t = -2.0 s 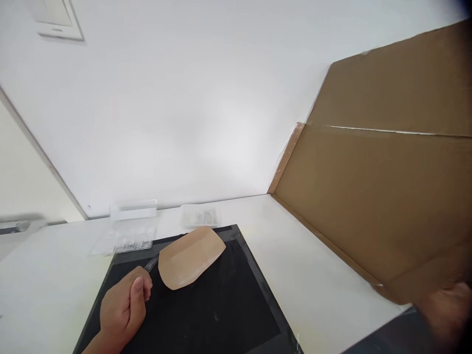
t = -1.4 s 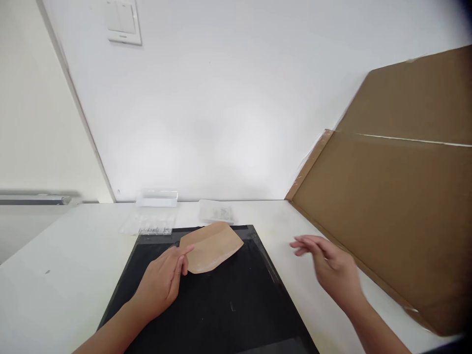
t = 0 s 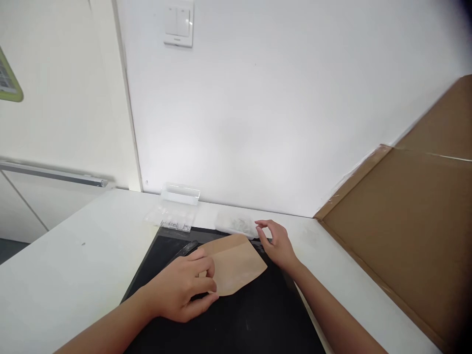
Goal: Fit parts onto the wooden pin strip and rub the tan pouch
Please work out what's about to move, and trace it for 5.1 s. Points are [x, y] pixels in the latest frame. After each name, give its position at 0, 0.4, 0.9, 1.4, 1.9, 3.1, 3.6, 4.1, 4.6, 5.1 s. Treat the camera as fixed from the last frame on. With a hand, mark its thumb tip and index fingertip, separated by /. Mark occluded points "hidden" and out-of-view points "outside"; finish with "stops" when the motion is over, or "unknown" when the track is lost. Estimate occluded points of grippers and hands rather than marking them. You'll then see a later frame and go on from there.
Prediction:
small clear nail tip: hidden hidden hidden hidden hidden [239, 217] [227, 266] [225, 269] stops
left hand: [213, 292]/[212, 292] [207, 280]/[211, 273] [212, 294]/[210, 280] [210, 294]/[210, 281] [207, 289]/[209, 280] [207, 275]/[211, 273] [218, 275]/[227, 265] [219, 269]/[224, 266] [220, 271]/[224, 265] [219, 266]/[217, 273]
right hand: [258, 227]/[254, 222] [234, 226]/[233, 218] [244, 214]/[241, 215] [244, 215]/[245, 216] [243, 213]/[250, 218] [241, 218]/[250, 219] [232, 266]/[234, 263] [226, 273]/[228, 272] [232, 265]/[230, 267] [233, 271]/[231, 274]

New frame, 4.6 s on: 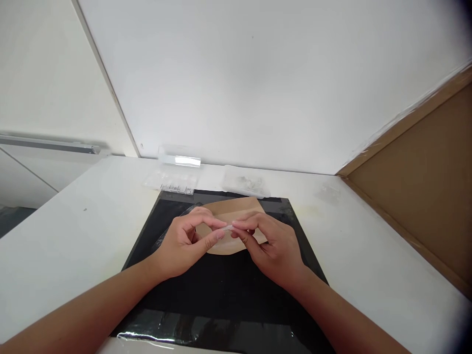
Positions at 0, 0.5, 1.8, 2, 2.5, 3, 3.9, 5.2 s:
small clear nail tip: [229, 227] [228, 231] [231, 215] [227, 218] [228, 228] [225, 231] [227, 228] [229, 224]
left hand: [223, 233]/[228, 226] [221, 228]/[220, 235] [216, 224]/[224, 214] [216, 225]/[225, 217] [223, 234]/[227, 228] [221, 232]/[224, 233] [222, 235]/[228, 229] [217, 229]/[219, 230]
right hand: [236, 226]/[234, 228] [238, 233]/[235, 235] [243, 222]/[239, 218] [235, 227]/[232, 219] [231, 233]/[235, 226] [229, 237]/[231, 233] [232, 230]/[230, 227] [234, 224]/[233, 219]

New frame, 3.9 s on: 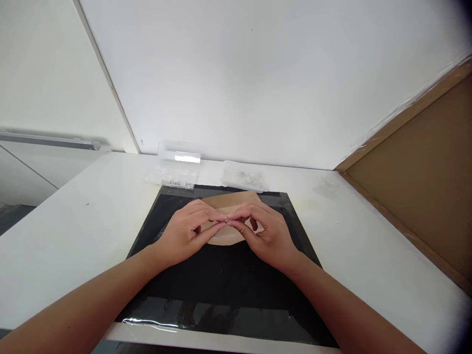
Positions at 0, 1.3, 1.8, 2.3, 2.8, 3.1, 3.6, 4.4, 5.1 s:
black curved nail file: [177, 227] [177, 227] [177, 227] [177, 227] [177, 227] [177, 227] [177, 227] [175, 222] [153, 142]
small clear nail tip: [227, 219] [229, 216] [253, 190] [273, 183] hidden hidden hidden hidden hidden
left hand: [222, 226]/[228, 221] [217, 221]/[219, 222] [213, 215]/[215, 216] [206, 200]/[210, 195] [244, 169]/[238, 170] [240, 168]/[239, 160] [181, 199]/[170, 203] [162, 225]/[172, 221] [161, 163]/[168, 166]
right hand: [231, 221]/[230, 218] [234, 216]/[233, 212] [254, 194]/[255, 188] [274, 183]/[272, 178] [276, 184]/[271, 174] [275, 185]/[271, 176] [272, 186]/[265, 185] [270, 187]/[265, 186] [305, 178]/[302, 184]

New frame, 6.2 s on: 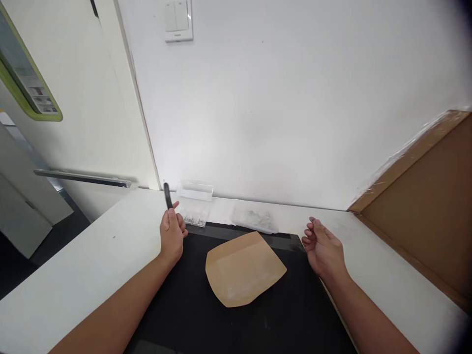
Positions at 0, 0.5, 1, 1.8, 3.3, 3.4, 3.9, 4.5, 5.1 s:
black curved nail file: [170, 205] [208, 217] [218, 223] [239, 247] [236, 247] stops
small clear nail tip: hidden [290, 227] [284, 225] [248, 245] [242, 250] [249, 241] [249, 238] [243, 246] [240, 247]
left hand: [174, 207]/[180, 203] [210, 222]/[217, 225] [217, 227]/[223, 228] [237, 251]/[240, 270] [236, 252]/[227, 276] [236, 252]/[227, 276] [237, 253]/[228, 277] [236, 253]/[229, 278] [234, 257]/[241, 258]
right hand: [311, 218]/[308, 219] [290, 224]/[291, 223] [283, 226]/[285, 226] [253, 248]/[253, 251] [250, 244]/[253, 254] [250, 244]/[253, 254] [249, 243]/[251, 251] [248, 243]/[250, 251] [245, 245]/[248, 254]

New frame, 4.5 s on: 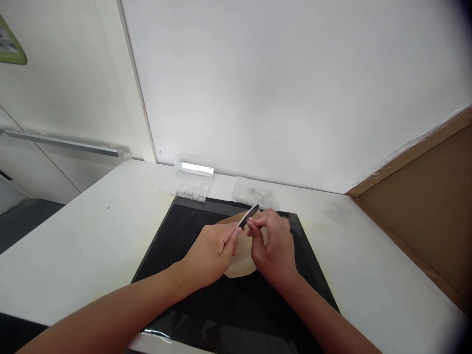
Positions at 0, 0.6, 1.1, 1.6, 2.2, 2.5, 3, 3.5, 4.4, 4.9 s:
black curved nail file: [243, 222] [244, 219] [245, 219] [245, 218] [245, 219] [246, 219] [247, 219] [246, 221] [242, 220] [235, 215]
small clear nail tip: [247, 222] [244, 223] [244, 224] [246, 222] [248, 219] [249, 219] [252, 218] [251, 219] [251, 217] [279, 206]
left hand: [241, 229]/[232, 251] [239, 232]/[244, 234] [238, 234]/[246, 227] [238, 234]/[245, 229] [238, 235]/[246, 230] [239, 235]/[247, 228] [240, 236]/[250, 225] [240, 234]/[246, 233] [240, 225]/[231, 248] [233, 220]/[224, 238]
right hand: [253, 219]/[255, 227] [249, 221]/[252, 230] [248, 221]/[251, 231] [248, 222]/[251, 231] [249, 221]/[252, 229] [251, 221]/[254, 229] [250, 222]/[252, 230] [251, 220]/[254, 228] [253, 220]/[254, 220] [282, 207]/[281, 205]

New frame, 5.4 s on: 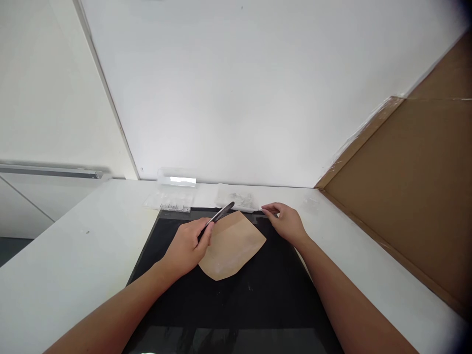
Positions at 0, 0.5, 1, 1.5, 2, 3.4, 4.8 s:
small clear nail tip: [261, 209] [265, 214] [265, 215] [271, 213] [272, 212] [260, 208] [228, 234]
left hand: [212, 224]/[208, 241] [212, 224]/[207, 240] [212, 226]/[209, 239] [213, 227]/[209, 240] [213, 228]/[209, 240] [212, 227]/[216, 219] [226, 235]/[226, 241]
right hand: [264, 210]/[263, 209] [267, 211]/[273, 218] [268, 213]/[280, 221] [273, 211]/[280, 221] [274, 212]/[274, 216] [263, 210]/[259, 208] [234, 233]/[234, 224]

